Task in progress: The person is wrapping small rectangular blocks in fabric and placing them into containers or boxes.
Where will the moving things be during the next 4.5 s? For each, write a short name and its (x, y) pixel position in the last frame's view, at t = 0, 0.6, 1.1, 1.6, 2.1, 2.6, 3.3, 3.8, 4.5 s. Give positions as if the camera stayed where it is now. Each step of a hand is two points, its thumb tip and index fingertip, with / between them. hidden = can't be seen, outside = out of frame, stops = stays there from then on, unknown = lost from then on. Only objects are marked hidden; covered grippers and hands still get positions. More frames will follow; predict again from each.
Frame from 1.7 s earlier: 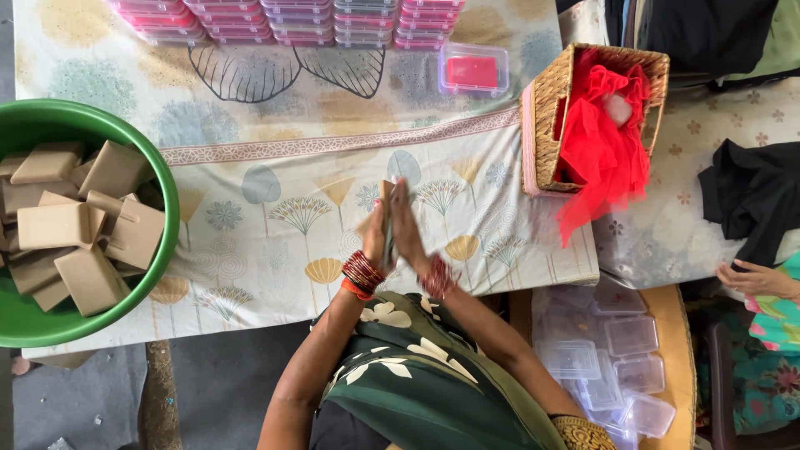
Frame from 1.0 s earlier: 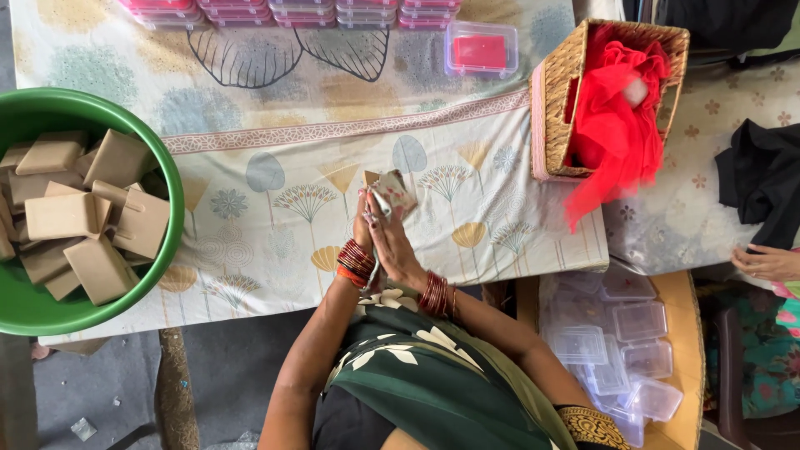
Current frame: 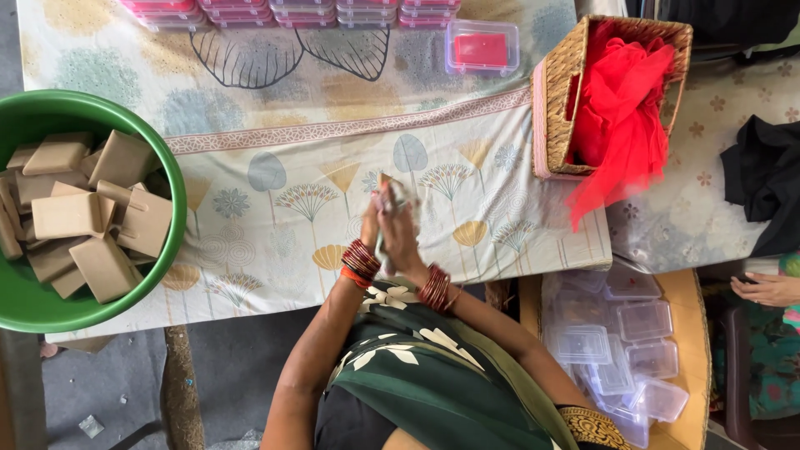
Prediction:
tan rectangular block: (384, 190) (386, 184) (386, 203) (404, 213) (409, 222) (403, 225) (397, 208) (406, 217) (383, 189)
floral wiping cloth: (394, 200) (395, 206) (394, 209) (416, 202) (426, 193) (404, 185) (409, 190) (416, 190) (396, 209)
left hand: (375, 194)/(394, 194) (376, 193)/(397, 192) (379, 196)/(401, 190) (389, 200)/(403, 196) (393, 203)/(413, 197) (385, 199)/(410, 197) (381, 195)/(406, 187) (392, 197)/(411, 190) (370, 197)/(397, 192)
right hand: (381, 214)/(383, 186) (378, 226)/(380, 197) (398, 209)/(401, 187) (411, 189)/(416, 164) (414, 177)/(419, 151) (394, 184)/(392, 160) (397, 197)/(397, 174) (409, 188)/(414, 161) (383, 226)/(384, 198)

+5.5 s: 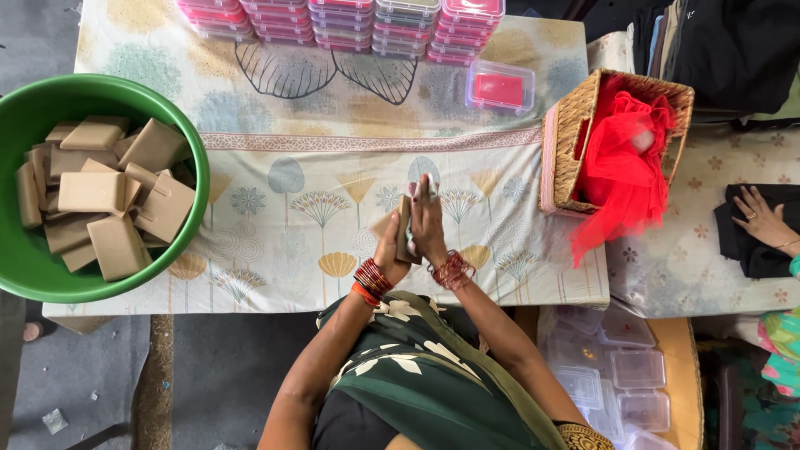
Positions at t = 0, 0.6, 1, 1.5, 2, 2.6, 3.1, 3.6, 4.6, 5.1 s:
tan rectangular block: (405, 230) (398, 231) (398, 243) (410, 230) (392, 220) (381, 210) (392, 202) (394, 195) (410, 234) (417, 226)
floral wiping cloth: (421, 198) (414, 203) (408, 214) (445, 224) (411, 247) (410, 256) (409, 205) (405, 212) (418, 234) (424, 223)
left hand: (394, 213)/(413, 210) (386, 215)/(409, 211) (385, 217)/(408, 210) (395, 215)/(411, 214) (387, 215)/(369, 198) (374, 206)/(359, 195) (384, 212)/(405, 213) (394, 210)/(405, 199) (405, 220)/(424, 223) (404, 216)/(421, 214)
right hand: (412, 206)/(413, 180) (405, 207)/(415, 180) (389, 213)/(384, 187) (444, 198)/(422, 192) (422, 215)/(414, 204) (425, 228)/(404, 223) (404, 237)/(403, 205) (401, 236)/(402, 202) (416, 198)/(432, 173) (426, 192)/(434, 170)

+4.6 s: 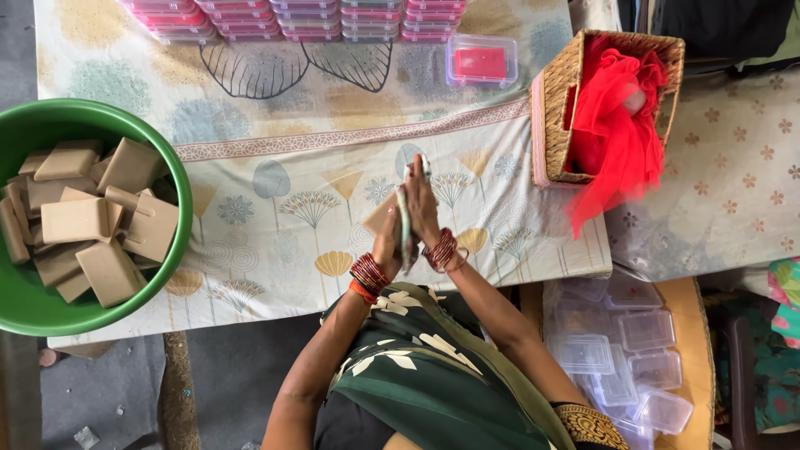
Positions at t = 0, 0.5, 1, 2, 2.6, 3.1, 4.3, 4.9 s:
tan rectangular block: (399, 225) (404, 217) (390, 208) (348, 200) (378, 189) (367, 194) stops
tan rectangular block: (379, 217) (379, 217) (379, 217) (379, 217) (379, 217) (379, 217) (409, 206) (409, 216)
floral wiping cloth: (408, 222) (413, 211) (403, 206) (421, 260) (428, 261) (433, 262) (490, 237) (450, 255)
left hand: (393, 209)/(414, 209) (391, 207)/(408, 201) (379, 202)/(398, 196) (346, 209)/(344, 203) (384, 219)/(372, 176) (420, 287)/(427, 276) (403, 237)/(378, 185) (401, 242)/(406, 202)
right hand: (401, 186)/(416, 157) (411, 178)/(418, 154) (402, 194)/(407, 168) (445, 243)/(436, 241) (454, 271)/(455, 244) (443, 289)/(438, 279) (494, 238)/(491, 228) (457, 254)/(456, 241)

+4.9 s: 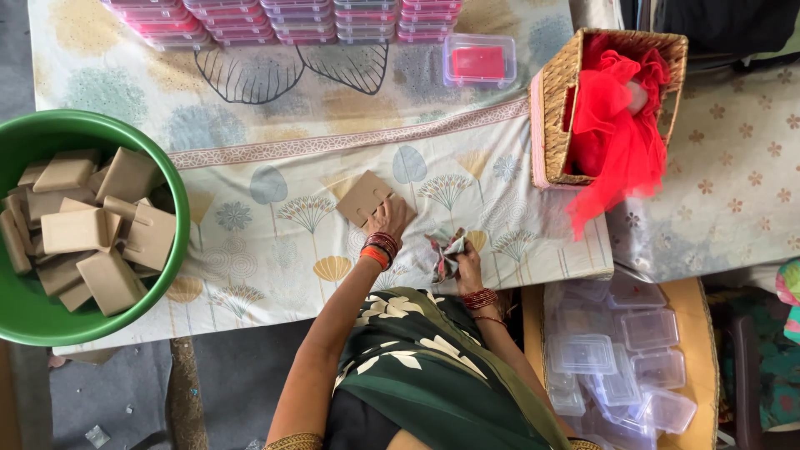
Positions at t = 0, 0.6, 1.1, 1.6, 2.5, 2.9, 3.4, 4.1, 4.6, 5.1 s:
tan rectangular block: (400, 215) (403, 229) (393, 212) (404, 216) (388, 214) hidden hidden (355, 203) (355, 206) (388, 210)
floral wiping cloth: (446, 252) (445, 248) (436, 200) (411, 166) (388, 184) (381, 199) (361, 200) (368, 169) (368, 171) (395, 166)
left hand: (396, 240)/(402, 199) (398, 244)/(404, 209) (387, 200)/(394, 195) (390, 193)/(413, 184) (371, 188)/(394, 181) (364, 199)/(384, 191) (350, 194)/(368, 182) (345, 187)/(371, 179) (345, 190)/(365, 174) (371, 188)/(386, 170)
right hand: (453, 252)/(452, 239) (452, 251)/(451, 227) (450, 204)/(439, 194) (410, 187)/(412, 157) (394, 192)/(394, 167) (379, 217)/(378, 191) (359, 216)/(356, 192) (362, 183)/(367, 161) (360, 183)/(366, 157) (390, 182)/(385, 167)

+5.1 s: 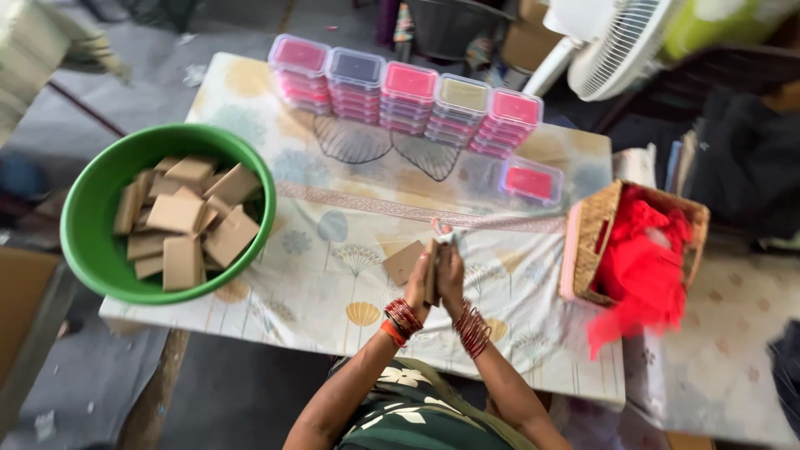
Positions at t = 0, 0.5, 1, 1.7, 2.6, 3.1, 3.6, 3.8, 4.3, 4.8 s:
tan rectangular block: (432, 273) (442, 267) (457, 276) (453, 239) (435, 250) (432, 246) (430, 249) (444, 272) (441, 272) (435, 268)
floral wiping cloth: (445, 239) (458, 244) (476, 237) (454, 258) (427, 264) (424, 259) (429, 263) (466, 234) (463, 251) (457, 246)
left hand: (422, 251)/(436, 240) (431, 250)/(446, 242) (451, 253)/(464, 242) (442, 237)/(463, 237) (418, 250)/(435, 250) (417, 251)/(432, 241) (415, 250)/(433, 250) (434, 253)/(447, 246) (434, 254)/(449, 247) (425, 254)/(438, 247)
right hand: (438, 250)/(435, 238) (455, 255)/(449, 244) (473, 244)/(463, 250) (453, 269)/(457, 248) (423, 274)/(427, 252) (422, 268)/(425, 243) (428, 271)/(433, 250) (462, 242)/(459, 233) (458, 259)/(462, 243) (446, 265)/(458, 243)

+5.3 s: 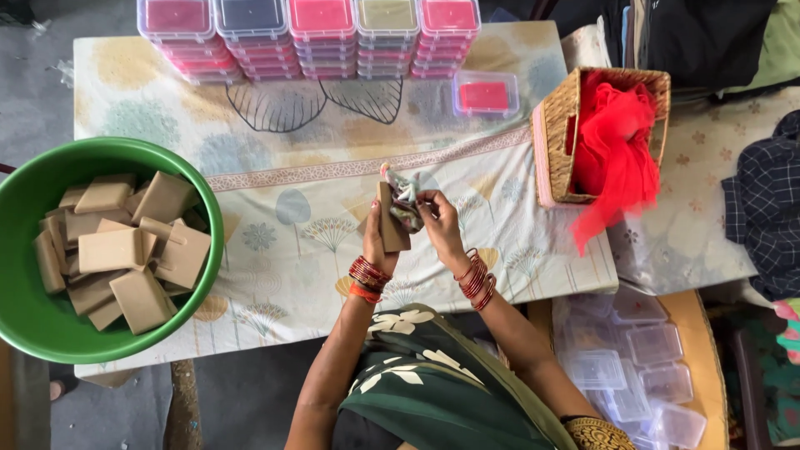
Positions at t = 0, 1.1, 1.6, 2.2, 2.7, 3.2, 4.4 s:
tan rectangular block: (392, 220) (394, 219) (409, 239) (405, 245) (410, 244) hidden (405, 238)
floral wiping cloth: (405, 201) (411, 218) (429, 190) (412, 209) (412, 210) (399, 225) (400, 206)
left hand: (373, 202)/(389, 193) (377, 205)/(404, 199) (390, 216)/(415, 217) (386, 215)/(416, 209) (399, 214)/(411, 208) (387, 205)/(413, 203) (388, 209)/(400, 201)
right hand: (419, 204)/(415, 198) (430, 207)/(427, 196) (444, 184)/(450, 165) (432, 210)/(453, 184) (407, 223)/(422, 196) (401, 245)/(402, 216) (410, 209)/(399, 188)

